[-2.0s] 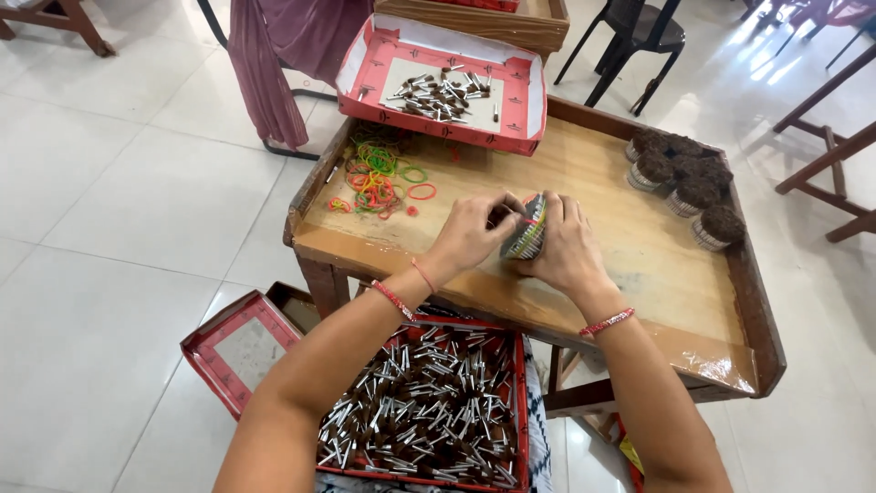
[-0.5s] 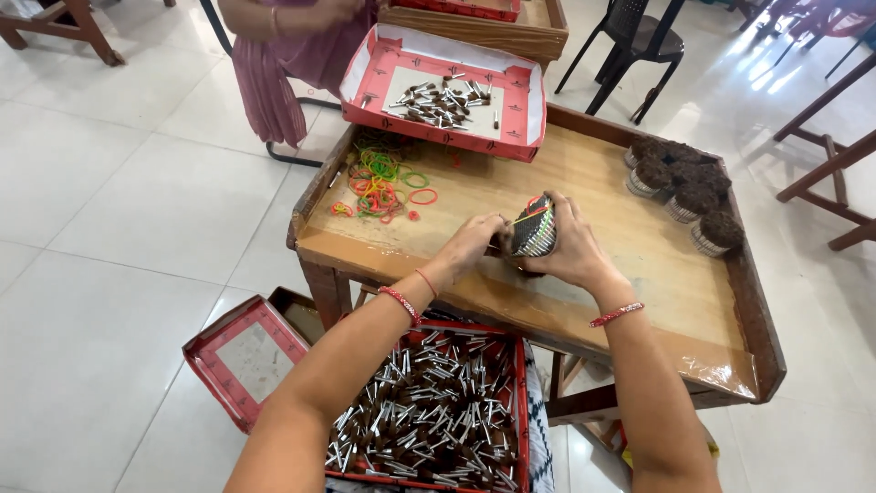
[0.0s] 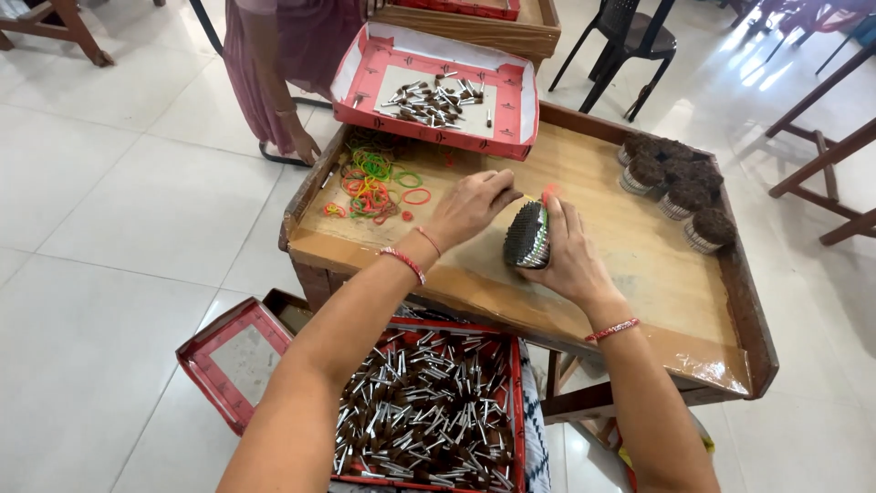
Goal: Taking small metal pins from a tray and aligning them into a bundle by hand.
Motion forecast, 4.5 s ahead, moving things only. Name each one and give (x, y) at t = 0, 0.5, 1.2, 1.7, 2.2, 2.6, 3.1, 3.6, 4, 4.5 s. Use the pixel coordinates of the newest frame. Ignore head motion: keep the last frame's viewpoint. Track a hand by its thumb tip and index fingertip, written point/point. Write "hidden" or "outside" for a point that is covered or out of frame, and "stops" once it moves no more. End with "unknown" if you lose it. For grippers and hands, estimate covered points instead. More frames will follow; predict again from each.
yellow rubber band: (528, 200) (529, 210) (529, 226) (529, 226) (529, 228) (495, 179) (425, 224) stops
green rubber band: hidden hidden (518, 221) (492, 173) (467, 198) (467, 198) (467, 198) (467, 198) (467, 198) hidden
red rubber band: hidden (535, 208) (527, 214) (511, 199) (493, 182) stops
small red rubber band: (549, 193) (451, 165) stops
left hand: (519, 198)/(507, 191) (527, 235)/(523, 221) (505, 229)/(502, 218) (490, 178)/(489, 178) (532, 226)/(530, 216) (464, 220)/(463, 212) (512, 205)/(518, 197) (463, 193)/(462, 186) (524, 266)/(529, 243) (520, 261)/(520, 225)
right hand: (512, 270)/(544, 195) (514, 267)/(542, 205) (521, 272)/(542, 194) (519, 271)/(558, 191) (515, 273)/(546, 196) (518, 271)/(551, 193) (520, 270)/(540, 197) (515, 273)/(538, 198) (521, 269)/(537, 198) (522, 264)/(534, 209)

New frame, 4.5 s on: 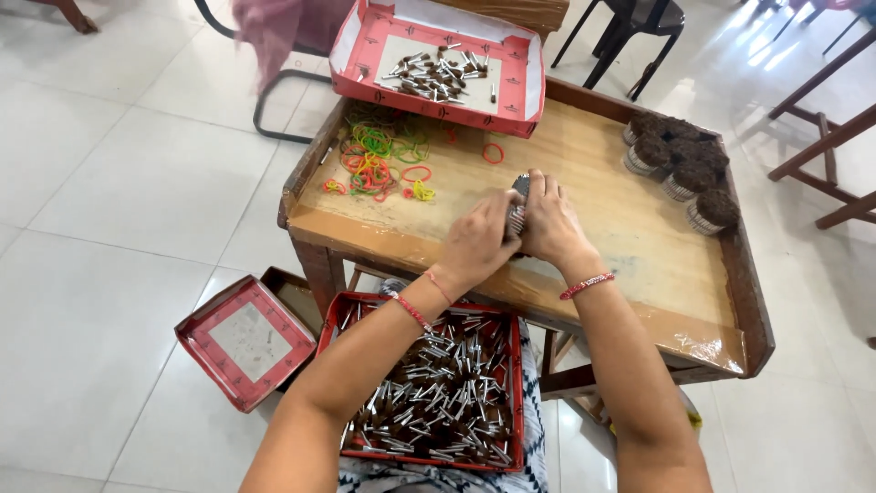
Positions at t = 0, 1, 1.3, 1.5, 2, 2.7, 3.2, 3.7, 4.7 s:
large bundle of metal pins with brown bristles: (517, 211) (512, 214) (514, 212) (512, 210) (507, 211) (512, 224) (511, 225) (527, 203) (534, 192)
left hand: (515, 232)/(515, 196) (520, 172)/(513, 166) (521, 172)/(513, 167) (518, 169)/(509, 166) (479, 182)/(473, 173) (531, 152)/(534, 172) (520, 153)/(533, 156) (505, 167)/(526, 168) (449, 196)/(475, 191)
right hand: (517, 237)/(530, 181) (504, 245)/(537, 159) (503, 245)/(541, 156) (502, 246)/(541, 155) (501, 244)/(534, 161) (509, 251)/(537, 172) (502, 261)/(533, 170) (500, 234)/(558, 173) (476, 243)/(509, 199)

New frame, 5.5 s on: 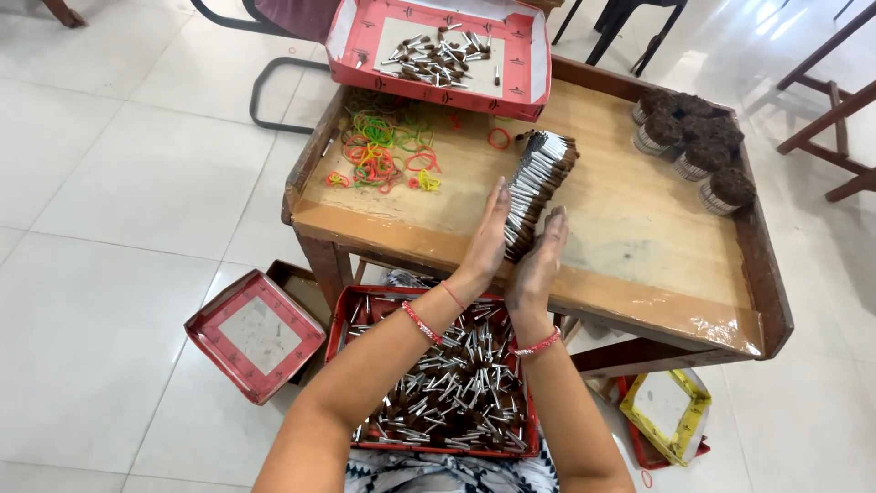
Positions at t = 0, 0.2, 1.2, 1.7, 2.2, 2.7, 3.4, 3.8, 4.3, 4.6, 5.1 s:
handful of metal pins with brown bristles: hidden hidden hidden (527, 218) (523, 221) (511, 239) (514, 240) (515, 240) (509, 258) (495, 294) (464, 338)
left hand: (501, 193)/(501, 177) (454, 202)/(473, 188) (382, 325)/(396, 322) (540, 251)/(541, 184) (535, 235)/(550, 189) (519, 180)/(523, 170) (512, 213)/(515, 199) (524, 242)/(539, 189) (515, 287)/(545, 227) (462, 260)/(487, 252) (439, 287)/(464, 283)
right hand: (566, 225)/(561, 210) (511, 246)/(540, 197) (516, 238)/(529, 212) (522, 241)/(522, 206) (516, 232)/(514, 217) (500, 237)/(495, 228) (509, 231)/(501, 225) (511, 233)/(504, 223) (507, 241)/(495, 237) (536, 274)/(501, 266) (491, 320)/(468, 303)

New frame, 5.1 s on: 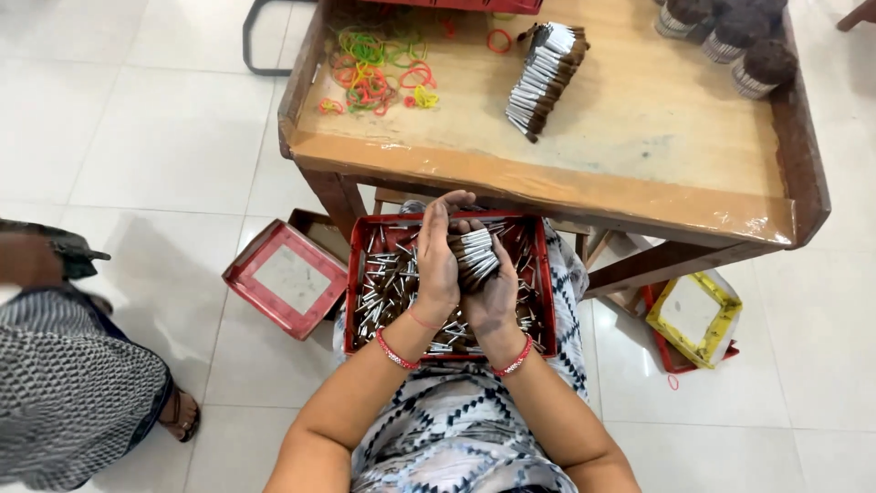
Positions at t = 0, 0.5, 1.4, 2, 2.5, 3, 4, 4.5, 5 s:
handful of metal pins with brown bristles: (472, 256) (467, 270) (496, 268) (472, 276) (477, 272) (477, 273) (488, 269) (498, 277) (496, 275)
left hand: (439, 206)/(465, 200) (426, 217)/(454, 213) (494, 249)/(498, 227) (480, 239)/(481, 216) (484, 234)/(487, 214) (477, 234)/(477, 215) (479, 233)/(482, 213) (490, 240)/(493, 219) (489, 241)/(490, 217)
right hand: (500, 236)/(474, 222) (496, 243)/(470, 240) (499, 241)/(478, 230) (491, 244)/(469, 233) (500, 244)/(484, 232) stops

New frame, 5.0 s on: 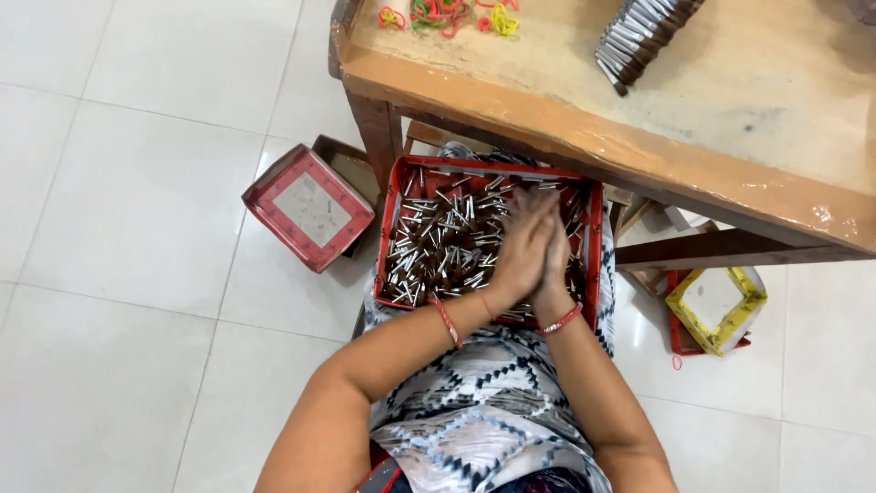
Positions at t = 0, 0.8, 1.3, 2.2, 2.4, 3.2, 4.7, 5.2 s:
left hand: (543, 209)/(546, 182) (550, 223)/(555, 199) (549, 220)/(551, 195) (535, 209)/(542, 184) stops

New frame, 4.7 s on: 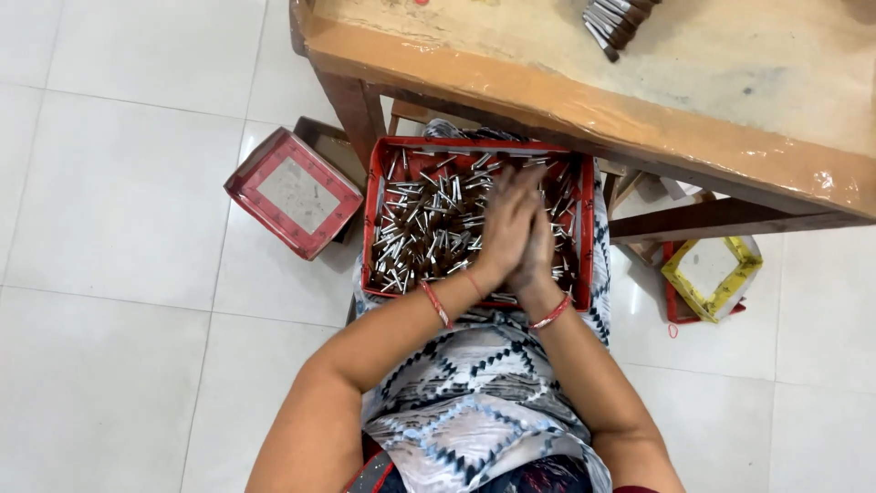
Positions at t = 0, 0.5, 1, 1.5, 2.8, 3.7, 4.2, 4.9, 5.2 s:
handful of metal pins with brown bristles: (524, 227) (520, 222) (521, 211) (518, 218) (529, 227) (519, 223) (527, 222) (546, 232) (538, 225)
left hand: (531, 193)/(535, 164) (528, 188)/(532, 162) (530, 178)/(531, 148) (528, 180)/(530, 152) (531, 195)/(533, 162) (529, 189)/(532, 159) (538, 187)/(543, 162) (541, 197)/(551, 174) (546, 201)/(551, 171)
right hand: (535, 201)/(518, 183) (534, 200)/(516, 184) (539, 187)/(515, 174) (530, 198)/(512, 181) (536, 196)/(518, 182) (534, 197)/(518, 172) (545, 194)/(524, 171) (548, 193)/(528, 169) (553, 197)/(530, 172)

